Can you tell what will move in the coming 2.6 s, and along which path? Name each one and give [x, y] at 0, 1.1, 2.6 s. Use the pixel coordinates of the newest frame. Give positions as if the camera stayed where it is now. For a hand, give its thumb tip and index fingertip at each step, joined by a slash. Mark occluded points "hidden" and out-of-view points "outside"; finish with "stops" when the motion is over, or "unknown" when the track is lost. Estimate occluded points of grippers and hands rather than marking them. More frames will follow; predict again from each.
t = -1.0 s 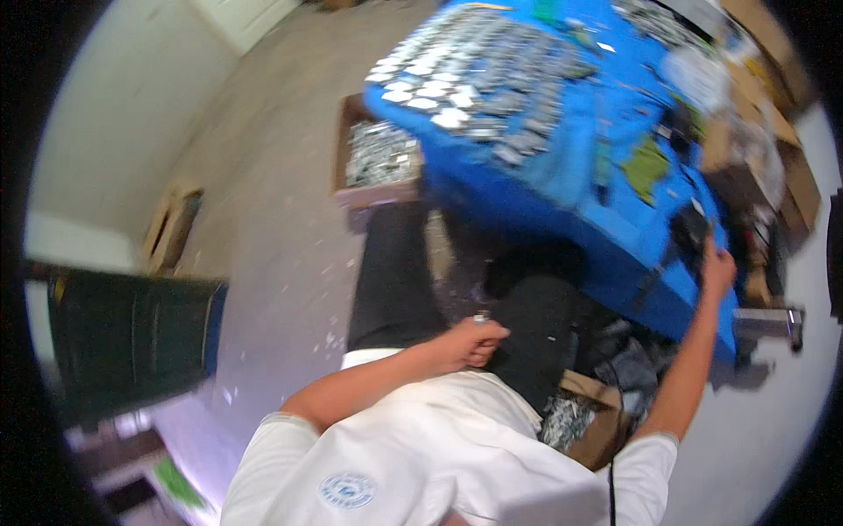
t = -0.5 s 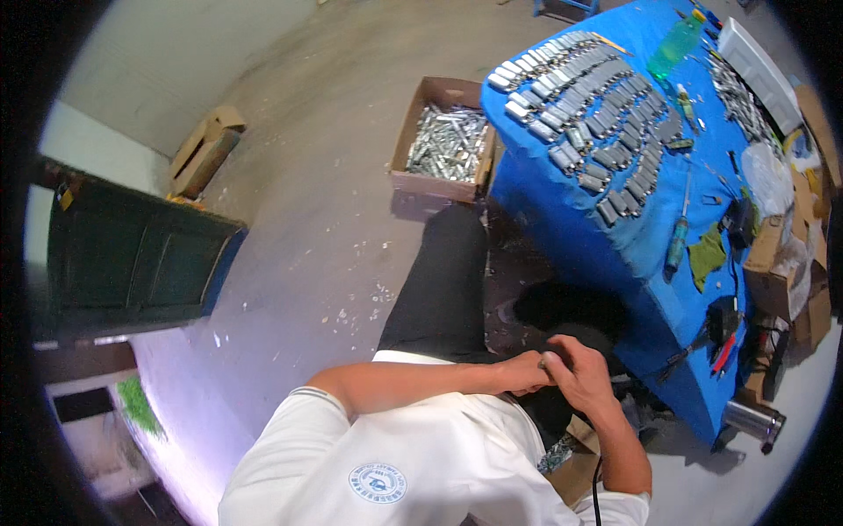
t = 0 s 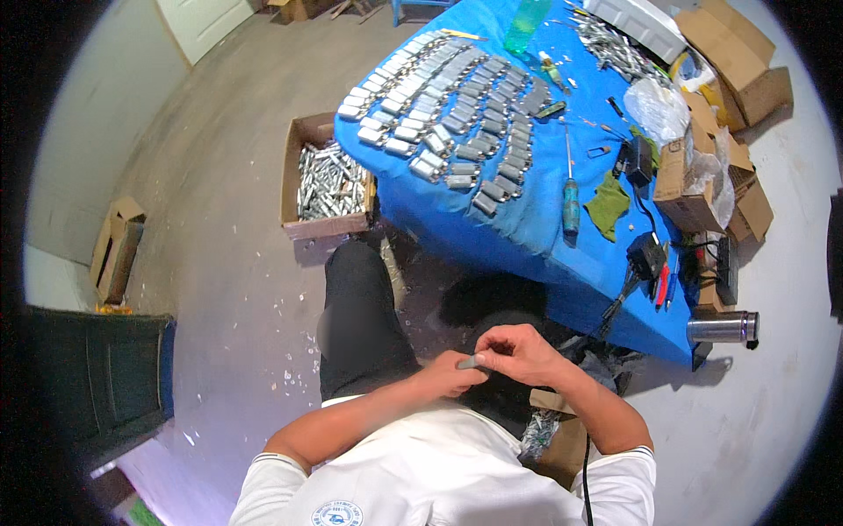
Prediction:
small silver rectangular metal part: [468, 362] [522, 245] [548, 131]
left hand: [484, 376]/[476, 382] [387, 286]/[373, 292] [385, 279]/[373, 287]
right hand: [479, 359]/[481, 355] [534, 248]/[523, 239] [556, 130]/[550, 129]

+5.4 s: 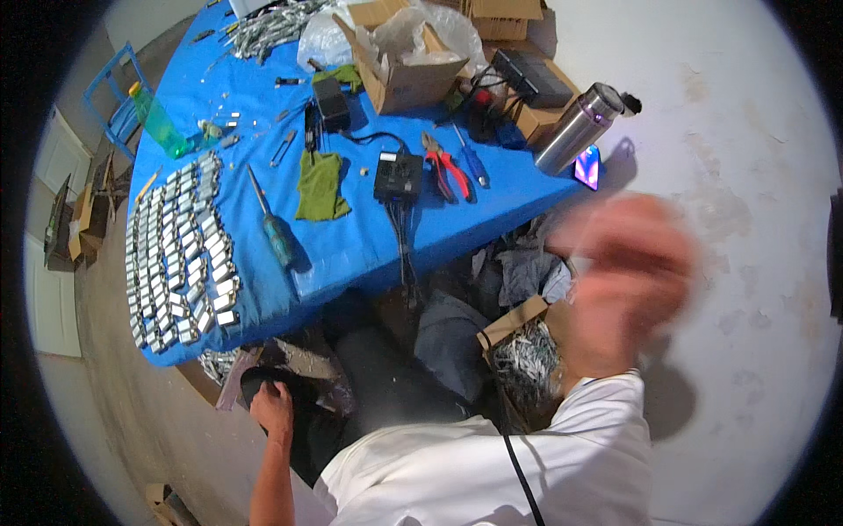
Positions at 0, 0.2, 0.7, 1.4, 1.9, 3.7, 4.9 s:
left hand: [274, 378]/[270, 388] [272, 382]/[268, 392] [271, 376]/[266, 384] [275, 388]/[269, 396] [282, 380]/[274, 387] [334, 380]/[326, 381] [335, 381]/[328, 381]

